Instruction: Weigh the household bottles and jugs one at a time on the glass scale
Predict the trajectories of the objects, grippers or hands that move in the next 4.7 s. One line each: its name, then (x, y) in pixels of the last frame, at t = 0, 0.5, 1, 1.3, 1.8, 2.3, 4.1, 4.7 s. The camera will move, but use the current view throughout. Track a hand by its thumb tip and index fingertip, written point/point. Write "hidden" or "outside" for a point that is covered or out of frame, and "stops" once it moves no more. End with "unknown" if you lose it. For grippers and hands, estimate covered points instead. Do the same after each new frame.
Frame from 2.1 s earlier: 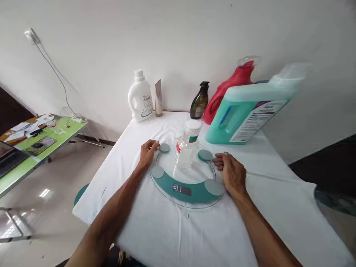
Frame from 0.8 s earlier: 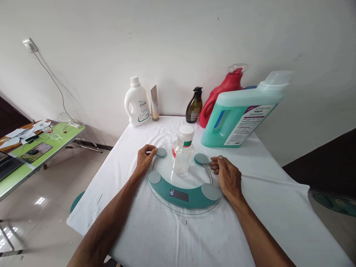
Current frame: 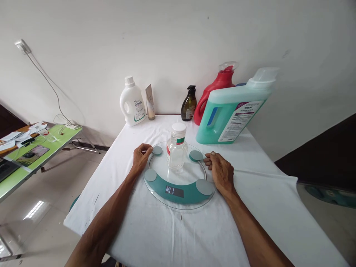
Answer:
left hand: (153, 147)/(152, 149) (153, 147)/(152, 149) (152, 147)/(152, 149) (152, 148)/(152, 149) (153, 147)/(152, 149) (160, 148)/(153, 134) (169, 114)/(161, 109) unknown

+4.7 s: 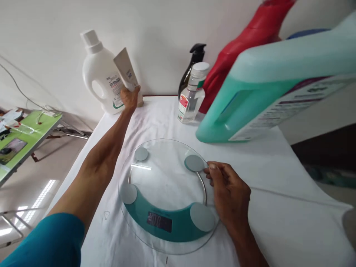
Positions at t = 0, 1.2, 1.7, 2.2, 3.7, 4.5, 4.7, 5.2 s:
right hand: (213, 167)/(207, 170) (208, 173)/(203, 173) (207, 171)/(203, 173) (207, 170)/(203, 172) (206, 169)/(203, 172) (206, 169)/(203, 171) (206, 170)/(203, 171) (209, 173)/(203, 174)

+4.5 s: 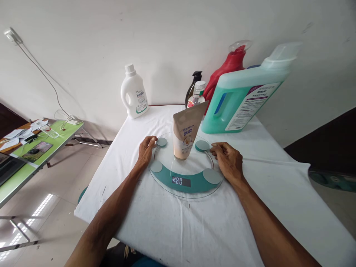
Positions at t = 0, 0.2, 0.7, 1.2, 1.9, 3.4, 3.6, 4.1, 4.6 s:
beige conditioner tube: (186, 132) (186, 132) (186, 132) (184, 131) (197, 105) (198, 108) (198, 108) (198, 108) hidden
white detergent jug: (134, 93) (134, 93) (134, 93) (134, 93) (134, 93) (126, 99) (122, 98) (178, 117) (184, 126)
left hand: (154, 137)/(157, 140) (155, 137)/(157, 140) (167, 140)/(161, 130) (193, 146)/(187, 142) (205, 117)/(197, 114) (125, 94)/(121, 98) (118, 96)/(112, 103) (168, 117)/(158, 122) (182, 127)/(169, 129)

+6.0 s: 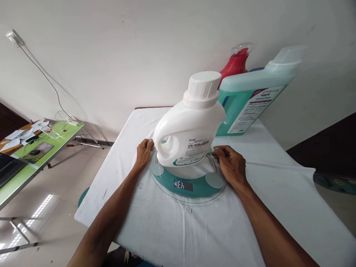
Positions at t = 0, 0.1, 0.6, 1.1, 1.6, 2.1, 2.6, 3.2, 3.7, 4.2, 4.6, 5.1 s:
white detergent jug: (188, 128) (188, 128) (188, 128) (188, 128) (188, 128) (188, 128) (188, 128) (186, 131) (182, 132) (264, 108) (266, 121) (268, 115)
left hand: (152, 139)/(153, 147) (152, 140)/(153, 147) (152, 140)/(153, 146) (153, 142)/(154, 145) (153, 143)/(153, 146) (154, 143)/(153, 146) (154, 144)/(153, 146) (154, 129)/(164, 139) (179, 128)/(165, 137) (287, 90)/(239, 114) (298, 105)/(265, 112) (284, 109)/(254, 118)
right hand: (215, 148)/(213, 151) (215, 148)/(213, 151) (215, 148)/(213, 151) (215, 149)/(213, 151) (215, 149)/(213, 151) (215, 149)/(213, 151) (215, 149)/(213, 151) (222, 155)/(218, 153) (231, 175)/(225, 169) (239, 177)/(226, 170) (245, 177)/(227, 171) (241, 174)/(228, 172)

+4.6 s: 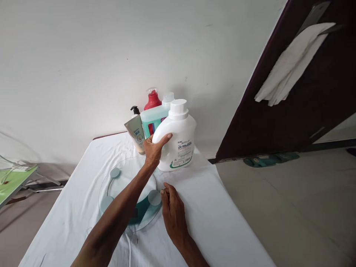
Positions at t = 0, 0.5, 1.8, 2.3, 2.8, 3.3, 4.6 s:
beige conditioner tube: (136, 133) (136, 133) (110, 137) (128, 162) (133, 162) stops
left hand: (170, 133)/(165, 137) (166, 135)/(160, 141) (122, 149)/(120, 146) (130, 182)/(128, 175) (95, 169)/(101, 171) (104, 171)/(108, 173) (106, 173)/(108, 173)
right hand: (164, 189)/(161, 185) (162, 187)/(161, 187) (158, 188)/(162, 186) (156, 191)/(162, 187) (154, 176)/(158, 179) (154, 174)/(157, 179) (153, 173)/(157, 179)

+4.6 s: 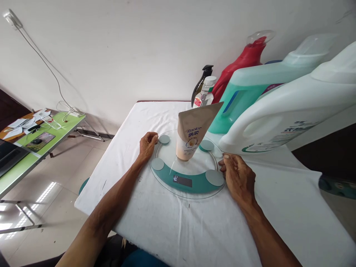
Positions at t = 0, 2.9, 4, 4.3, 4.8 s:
small clear bottle with white cap: (204, 96) (204, 96) (192, 93) (188, 120) (183, 136)
beige conditioner tube: (193, 132) (148, 89) (144, 88) stops
left hand: (158, 135)/(158, 136) (154, 99)/(146, 97) (201, 103)/(192, 97) (199, 132)/(189, 120) (193, 150)/(183, 137)

